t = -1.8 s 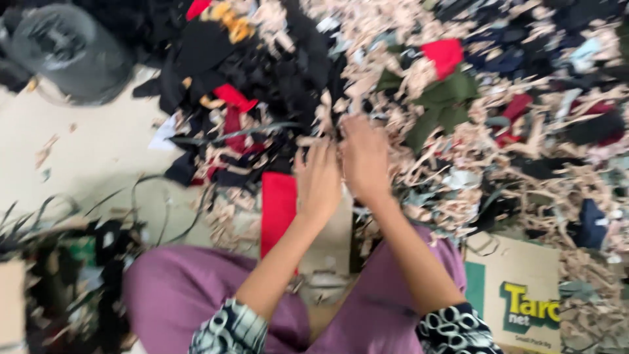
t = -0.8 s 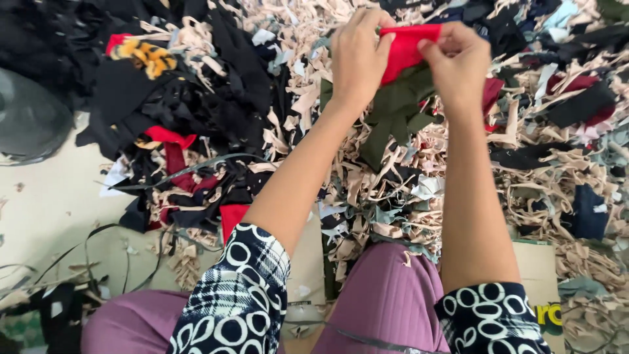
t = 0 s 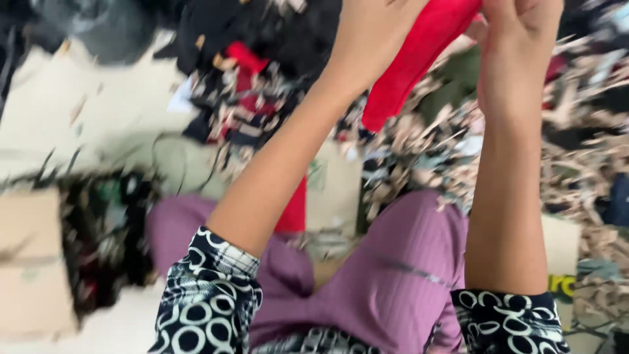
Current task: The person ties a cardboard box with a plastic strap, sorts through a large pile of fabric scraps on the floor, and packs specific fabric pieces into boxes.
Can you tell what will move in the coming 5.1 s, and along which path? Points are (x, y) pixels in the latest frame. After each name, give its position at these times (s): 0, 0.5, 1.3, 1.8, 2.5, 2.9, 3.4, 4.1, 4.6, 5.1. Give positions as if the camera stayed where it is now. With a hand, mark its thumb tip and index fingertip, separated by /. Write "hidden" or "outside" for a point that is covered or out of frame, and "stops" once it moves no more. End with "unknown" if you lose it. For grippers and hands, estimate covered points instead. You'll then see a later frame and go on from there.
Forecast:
red fabric strip: (418, 57) (291, 187) (274, 180) (268, 181) stops
red fabric piece: hidden (477, 19) (477, 19) (477, 19) (477, 19) (477, 19) (503, 10) (478, 55) (519, 35) (334, 169)
left hand: outside (307, 150)/(295, 144) (300, 180)/(290, 161) (303, 194)/(298, 173) (317, 194)/(305, 165) (433, 72)/(433, 41) (455, 56)/(475, 32) (485, 42)/(485, 53) (502, 15)/(501, 16) (347, 144)/(345, 133)
right hand: outside (317, 146)/(327, 141) (320, 156)/(330, 138) (306, 167)/(304, 146) (308, 161)/(307, 140) (468, 39)/(472, 23) (503, 26)/(491, 28) (516, 39)/(503, 48) (511, 39)/(534, 15) (358, 161)/(369, 142)

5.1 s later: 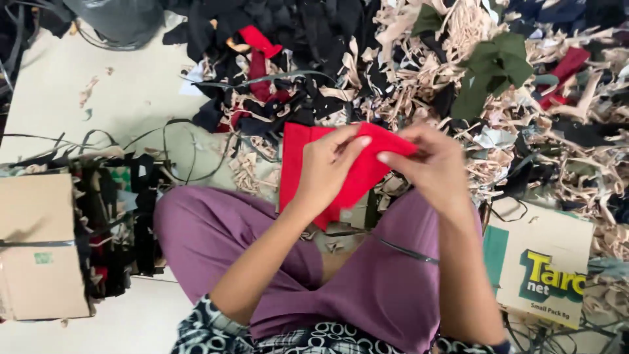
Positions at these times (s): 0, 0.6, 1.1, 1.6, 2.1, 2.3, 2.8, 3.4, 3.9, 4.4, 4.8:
red fabric piece: (367, 165) (348, 179) stops
left hand: (369, 138)/(367, 128) (341, 143)/(337, 131) (345, 156)/(347, 136) (343, 166)/(344, 141) (326, 195)/(327, 168) (328, 195)/(328, 168) (318, 186)/(311, 160) (307, 189)/(303, 162) (313, 198)/(317, 171) (323, 210)/(328, 185) (325, 211)/(329, 184)
right hand: (379, 156)/(391, 137) (361, 142)/(369, 132) (359, 151)/(362, 135) (347, 162)/(351, 142) (337, 190)/(345, 159) (338, 190)/(347, 160) (334, 185)/(344, 157) (332, 192)/(337, 160) (333, 202)/(337, 167) (337, 220)/(340, 215) (336, 218)/(337, 214)

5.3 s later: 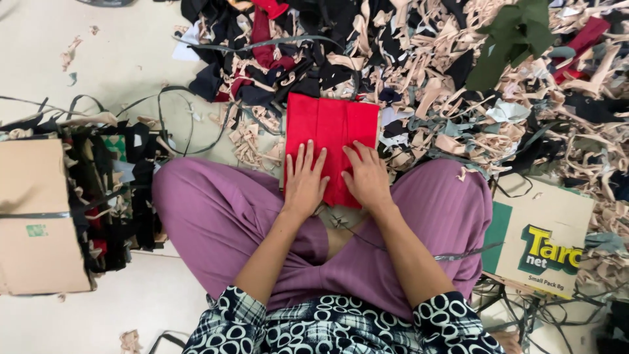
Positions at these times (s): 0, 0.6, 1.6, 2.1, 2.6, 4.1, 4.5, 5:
large bunch of beige fabric scraps: outside outside outside (527, 8) (326, 126) (336, 125) stops
left hand: (328, 178)/(326, 149) (416, 64)/(434, 32) (562, 9)/outside (454, 25)/outside (317, 139)/(305, 104) (320, 134)/(316, 114) (320, 133)/(314, 114) (323, 129)/(320, 110)
right hand: (344, 176)/(344, 150) (463, 22)/outside outside (517, 15)/outside (343, 127)/(342, 108) (361, 117)/(363, 104) (370, 115)/(373, 106) (369, 123)/(355, 109)

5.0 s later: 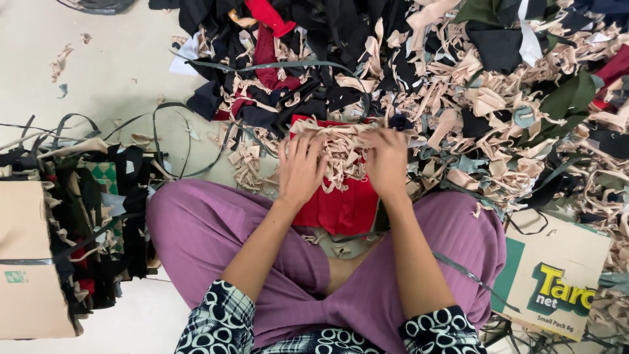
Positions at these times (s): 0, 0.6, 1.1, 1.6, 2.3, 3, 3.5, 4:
large bunch of beige fabric scraps: (341, 152) (339, 154) (335, 150) (330, 147) (329, 147) (329, 155) stops
left hand: (327, 156)/(324, 137) (330, 161)/(326, 138) (325, 169)/(325, 153) (295, 152)/(289, 145) (315, 164)/(311, 155) (312, 147)/(314, 119) (314, 150)/(318, 123) (314, 153)/(318, 121)
right hand: (377, 151)/(362, 136) (363, 155)/(354, 141) (348, 164)/(342, 153) (317, 165)/(317, 148) (328, 164)/(328, 152) (339, 141)/(333, 131) (336, 138)/(330, 130) (335, 134)/(327, 130)

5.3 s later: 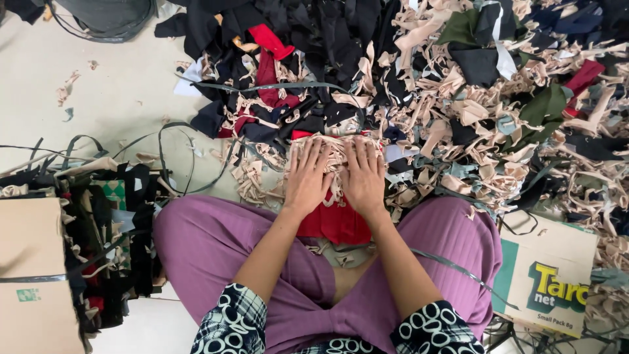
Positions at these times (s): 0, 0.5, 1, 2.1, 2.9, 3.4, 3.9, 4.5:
left hand: (334, 174)/(331, 145) (341, 182)/(341, 157) (334, 175)/(332, 157) (305, 167)/(295, 139) (324, 165)/(315, 136) (336, 173)/(331, 151) (335, 174)/(330, 167) (335, 183)/(334, 169)
right hand: (342, 170)/(346, 143) (351, 179)/(347, 155) (346, 171)/(347, 158) (304, 138)/(307, 135) (347, 151)/(341, 137) (354, 168)/(354, 160) (357, 173)/(361, 167) (353, 176)/(352, 168)

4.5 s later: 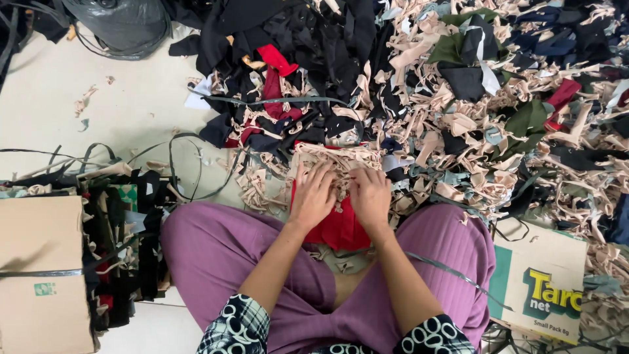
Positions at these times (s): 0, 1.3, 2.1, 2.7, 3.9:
left hand: (335, 189)/(335, 176) (349, 178)/(350, 175) (344, 179)/(347, 155) (337, 180)/(335, 157) (466, 110)/(469, 105)
right hand: (352, 183)/(352, 176) (363, 176)/(367, 175) (347, 179)/(353, 156) (341, 183)/(345, 160) (469, 118)/(473, 106)

